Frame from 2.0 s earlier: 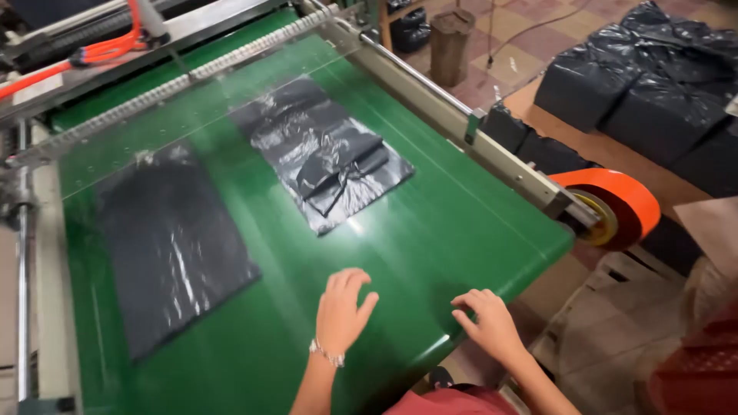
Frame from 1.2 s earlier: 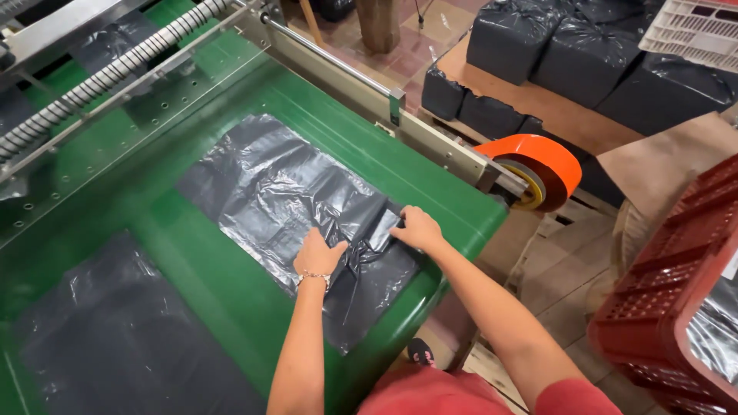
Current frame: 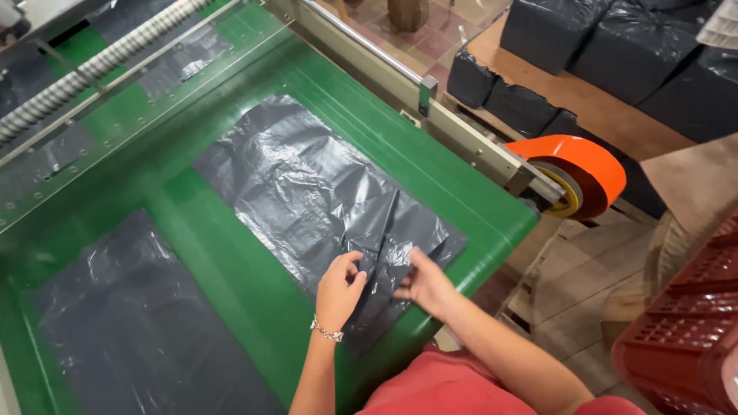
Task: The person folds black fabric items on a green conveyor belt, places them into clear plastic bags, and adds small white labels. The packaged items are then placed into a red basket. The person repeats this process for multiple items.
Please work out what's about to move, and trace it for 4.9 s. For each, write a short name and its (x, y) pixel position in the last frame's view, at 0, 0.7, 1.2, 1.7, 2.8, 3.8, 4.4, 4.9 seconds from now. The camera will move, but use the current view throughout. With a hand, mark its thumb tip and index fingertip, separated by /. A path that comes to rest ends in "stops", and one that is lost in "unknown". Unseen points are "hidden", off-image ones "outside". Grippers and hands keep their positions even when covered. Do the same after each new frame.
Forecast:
black plastic bag stack: (325, 217) (330, 219) (324, 218) (326, 227) (327, 270) (355, 258) (336, 253) (348, 255)
left hand: (363, 274)/(361, 257) (385, 277)/(379, 259) (400, 285)/(393, 276) (372, 249)/(343, 226) (347, 384)/(345, 382) (275, 252)/(265, 258) (369, 276)/(353, 258) (336, 261)/(344, 252)
right hand: (411, 247)/(396, 257) (400, 300)/(402, 305) (446, 227)/(453, 232) (422, 241)/(445, 222) (468, 252)/(448, 250) (374, 186)/(381, 178) (358, 200)/(375, 186) (352, 187)/(353, 179)

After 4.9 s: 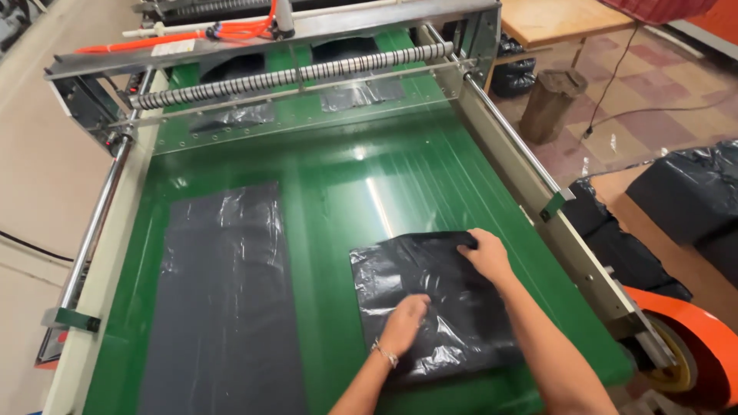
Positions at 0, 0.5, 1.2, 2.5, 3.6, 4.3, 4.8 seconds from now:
black plastic bag stack: (436, 302) (437, 343) (436, 345) (443, 355) (484, 350) (510, 317) (510, 317)
left hand: (422, 302)/(428, 298) (367, 304)/(387, 314) (386, 330)/(369, 304) outside (420, 340)/(409, 333) outside/(273, 408) outside/(256, 405)
right hand: (460, 247)/(464, 240) (512, 345)/(508, 339) (535, 348)/(517, 346) (434, 413)/(420, 386) (507, 386)/(510, 386) (301, 389)/(294, 370) (307, 389)/(284, 367)

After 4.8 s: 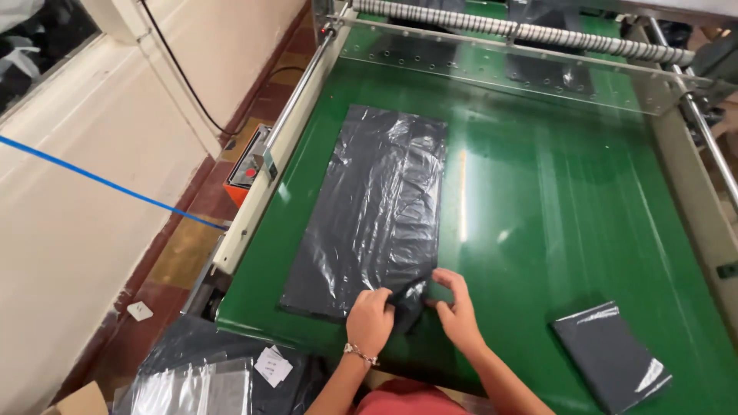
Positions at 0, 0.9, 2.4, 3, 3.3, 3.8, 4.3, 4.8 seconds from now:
black plastic bag stack: (371, 213) (369, 218) (401, 233) (405, 231) (401, 231) (396, 231) (393, 246) (395, 245)
left hand: (386, 308)/(389, 295) (407, 334)/(397, 304) (336, 181)/(330, 200) (350, 208)/(342, 203) (356, 207)/(346, 191) (402, 215)/(401, 215) (318, 191)/(357, 209) (352, 220)/(350, 218)
right hand: (443, 304)/(433, 276) (423, 314)/(425, 285) (442, 182)/(442, 180) (443, 168)/(445, 165) (426, 171)/(436, 154) (425, 170)/(429, 162) (456, 236)/(447, 229) (469, 262)/(454, 253)

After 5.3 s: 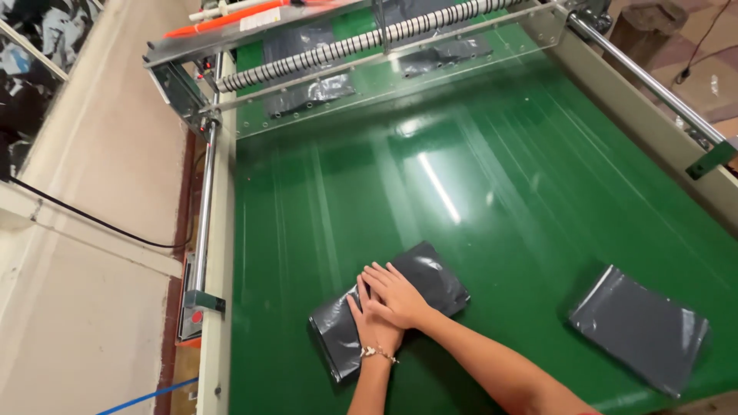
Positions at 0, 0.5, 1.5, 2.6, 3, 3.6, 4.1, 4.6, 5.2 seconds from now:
black plastic bag stack: (638, 330) (638, 330) (638, 330) (638, 330) (638, 330) (638, 330) (647, 342) (482, 322) (453, 309)
black plastic bag stack: (390, 309) (378, 314) (421, 328) (558, 341) (642, 328) (655, 319) (659, 340) (481, 326) (448, 313)
left hand: (403, 304)/(385, 274) (373, 360)/(336, 322) (395, 330)/(374, 343) (509, 332)/(499, 333) (606, 313)/(573, 318) (626, 320)/(612, 284) (634, 309)/(621, 289) outside outside
right hand: (366, 303)/(360, 275) (403, 283)/(408, 244) (447, 333)/(442, 336) (579, 332)/(568, 300) (664, 314)/(642, 288) (635, 344)/(630, 305) (656, 324)/(661, 266) (482, 307)/(484, 306) (444, 332)/(446, 319)

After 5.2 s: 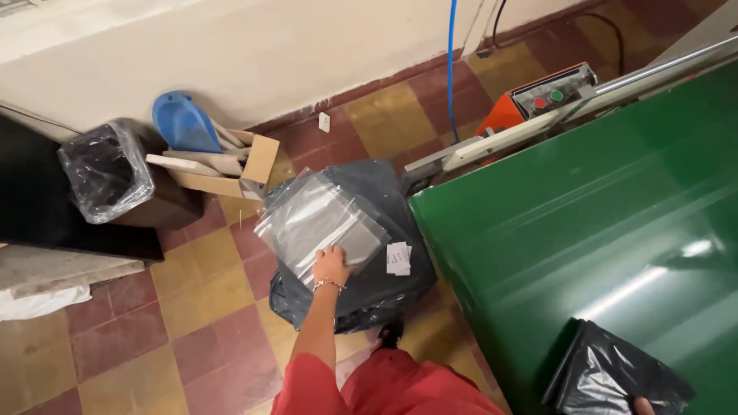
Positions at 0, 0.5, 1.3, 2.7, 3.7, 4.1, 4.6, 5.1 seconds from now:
black plastic bag stack: (617, 375) (497, 321) (312, 239) outside outside outside outside outside
black plastic bag stack: (620, 372) (492, 315) (310, 236) outside outside outside outside outside
clear plastic bag: (321, 228) (319, 231) (228, 218) (681, 311) (720, 398) (726, 408) (737, 411) (697, 373)
left hand: (354, 268)/(341, 257) (336, 254)/(338, 253) (220, 232)/(215, 238) (655, 354)/(652, 351) outside outside outside (633, 392)/(648, 388)
right hand: (599, 369)/(603, 367) (519, 316)/(523, 298) (323, 229)/(338, 221) outside outside outside outside outside

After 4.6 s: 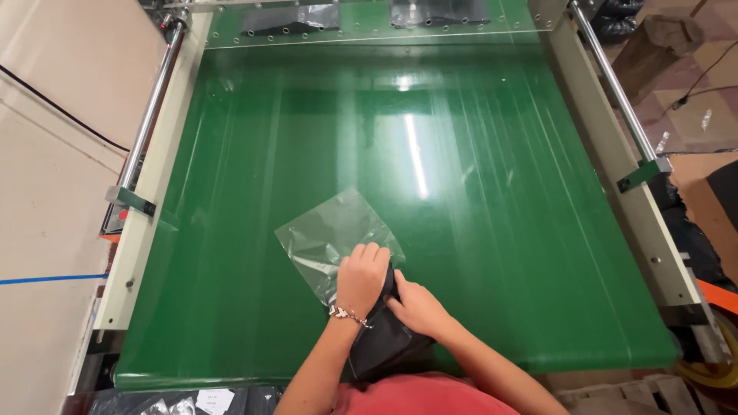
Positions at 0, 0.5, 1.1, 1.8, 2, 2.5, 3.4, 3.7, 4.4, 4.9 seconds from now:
black plastic bag stack: (384, 326) (372, 285) (354, 277) (337, 263) (331, 280) (322, 287) (280, 293) (271, 288) stops
black plastic bag stack: (384, 323) (372, 283) (354, 274) (337, 260) (331, 277) (321, 284) (280, 290) (272, 285) stops
clear plastic bag: (338, 244) (325, 243) (307, 246) (299, 258) (290, 280) (311, 285) (286, 299) (281, 290) stops
small white label: hidden hidden hidden hidden hidden hidden hidden (207, 398) (172, 412) (265, 351)
left hand: (386, 256)/(379, 264) (351, 273)/(353, 260) (332, 278)/(334, 264) (355, 297)/(358, 283) (355, 288)/(346, 271) (343, 332)/(338, 316) (277, 399)/(283, 399) (207, 409)/(192, 411) outside/(156, 410) (253, 358)/(246, 363)
right hand: (388, 299)/(394, 275) (403, 264)/(393, 258) (384, 280)/(383, 267) (375, 268)/(373, 260) (369, 288)/(359, 275) (357, 276)/(351, 272) (354, 266)/(343, 259) (389, 263)/(386, 256) (349, 271)/(345, 267) (287, 345)/(289, 344)

